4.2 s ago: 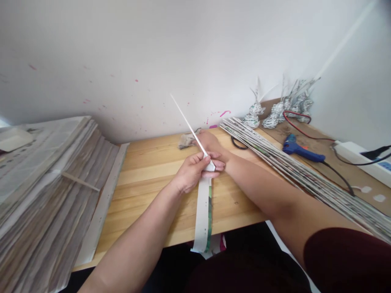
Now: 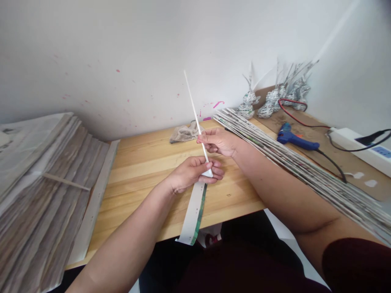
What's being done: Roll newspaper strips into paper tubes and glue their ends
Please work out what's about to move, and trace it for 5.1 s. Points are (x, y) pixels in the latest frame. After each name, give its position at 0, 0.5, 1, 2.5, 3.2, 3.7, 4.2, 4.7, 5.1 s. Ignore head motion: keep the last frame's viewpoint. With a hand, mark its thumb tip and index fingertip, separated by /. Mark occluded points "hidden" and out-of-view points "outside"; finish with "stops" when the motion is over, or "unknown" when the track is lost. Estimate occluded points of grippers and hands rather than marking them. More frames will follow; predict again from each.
partly rolled newspaper strip: (208, 170) (207, 169) (208, 171) (210, 170) (188, 153) stops
left hand: (216, 163)/(221, 166) (216, 162)/(220, 164) (217, 164)/(221, 167) (218, 162)/(220, 168) (186, 140)/(192, 142) (185, 143)/(191, 140) stops
right hand: (196, 138)/(201, 143) (196, 138)/(201, 143) (196, 142)/(197, 150) (195, 140)/(199, 145) (191, 154)/(193, 146) (190, 149)/(194, 150) (190, 149)/(195, 150) (186, 148)/(188, 153) (188, 148)/(190, 152)

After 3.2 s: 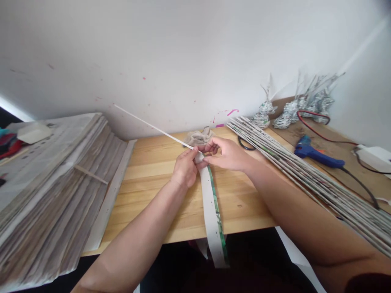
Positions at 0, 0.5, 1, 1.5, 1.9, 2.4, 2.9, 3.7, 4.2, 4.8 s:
left hand: (200, 146)/(205, 148) (198, 148)/(204, 146) (196, 149)/(202, 147) (198, 150)/(205, 148) (196, 149)/(204, 148) (198, 149)/(207, 148) (202, 147)/(201, 151) (204, 153)/(203, 154) (204, 153)/(202, 152) (201, 149)/(200, 148)
right hand: (204, 159)/(206, 152) (203, 155)/(206, 156) (202, 155)/(207, 156) (199, 154)/(200, 158) (201, 153)/(202, 158) (201, 154)/(203, 159) (201, 156)/(204, 158) (203, 153)/(205, 154) (203, 152)/(205, 154) (202, 158)/(205, 160)

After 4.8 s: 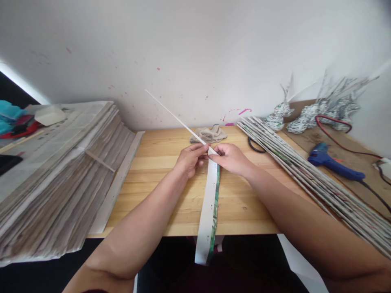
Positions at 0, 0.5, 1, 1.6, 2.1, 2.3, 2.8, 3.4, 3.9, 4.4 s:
partly rolled newspaper strip: (212, 155) (210, 156) (210, 158) (211, 158) (212, 158) (212, 158) (210, 156) (207, 154) (206, 155) (204, 153)
right hand: (210, 156)/(213, 158) (207, 163)/(213, 165) (210, 150)/(211, 153) (212, 151)/(212, 153) (212, 151)/(211, 151) (212, 151)/(211, 150) (212, 152)/(209, 149) (212, 151)/(206, 150) (212, 154)/(207, 154) (210, 152)/(203, 149)

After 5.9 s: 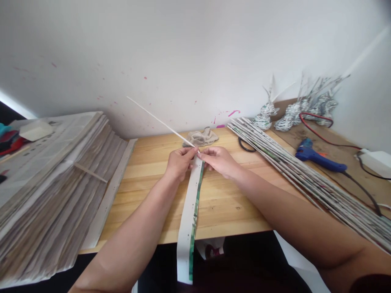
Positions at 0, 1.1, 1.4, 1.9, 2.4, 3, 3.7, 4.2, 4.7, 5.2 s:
partly rolled newspaper strip: (198, 160) (204, 163) (209, 166) (209, 166) (208, 167) (205, 164) (206, 164) (206, 162) (204, 160) (205, 158)
left hand: (201, 147)/(198, 152) (209, 155)/(205, 158) (214, 161)/(211, 163) (212, 160)/(210, 163) (209, 160)/(207, 163) (205, 158)/(205, 160) (208, 160)/(207, 161) (210, 158)/(206, 160) (203, 158)/(202, 160) (203, 157)/(202, 159)
right hand: (196, 154)/(199, 158) (204, 152)/(205, 152) (204, 149)/(209, 152) (207, 155)/(210, 156) (205, 157)/(210, 157) (205, 157)/(206, 155) (204, 153)/(207, 153) (204, 152)/(206, 154) (202, 157)/(204, 155) (201, 150)/(206, 152)

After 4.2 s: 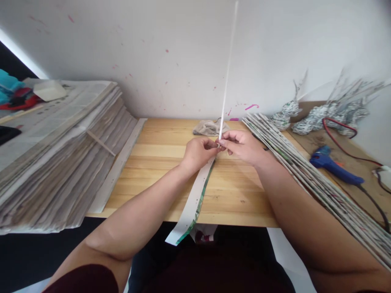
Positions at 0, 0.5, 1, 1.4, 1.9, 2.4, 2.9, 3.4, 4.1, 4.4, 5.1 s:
partly rolled newspaper strip: (217, 152) (215, 150) (217, 148) (218, 148) (220, 150) (223, 158) (225, 160) (225, 158) (223, 156) (224, 156) (226, 159)
left hand: (222, 149)/(218, 150) (214, 147)/(213, 149) (215, 146)/(214, 149) (219, 147)/(215, 147) (223, 149)/(215, 150) (232, 157)/(225, 143) (231, 158)/(227, 142) (231, 158)/(228, 147) (234, 165)/(227, 155) (233, 161)/(228, 158) (235, 164)/(234, 160)
right hand: (218, 141)/(219, 144) (215, 147)/(217, 145) (215, 139)/(219, 142) (217, 137)/(219, 140) (217, 143)/(222, 146) (223, 142)/(217, 148) (221, 149)/(224, 151) (220, 148)/(223, 148) (218, 147)/(224, 147) (218, 146)/(223, 147) (222, 145)/(222, 148)

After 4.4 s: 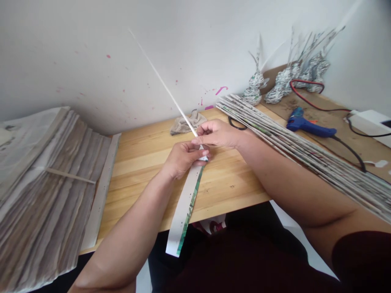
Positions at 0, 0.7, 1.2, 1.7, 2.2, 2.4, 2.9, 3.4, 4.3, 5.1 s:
partly rolled newspaper strip: (202, 149) (204, 152) (208, 154) (209, 155) (208, 158) (207, 157) (203, 150) (202, 151) (208, 158) (207, 158)
left hand: (211, 151)/(208, 150) (213, 154)/(214, 149) (215, 158)/(217, 152) (216, 158)/(219, 154) (213, 154)/(219, 151) (214, 154)/(219, 152) (208, 148)/(215, 146) (206, 146)/(213, 142) (213, 155)/(220, 153) (211, 153)/(219, 152)
right hand: (192, 141)/(199, 140) (194, 139)/(197, 142) (197, 139)/(200, 143) (196, 141)/(207, 139) (200, 138)/(201, 142) (195, 134)/(206, 137) (193, 127)/(193, 121) (191, 120)/(189, 127) (201, 139)/(204, 143) (200, 137)/(203, 144)

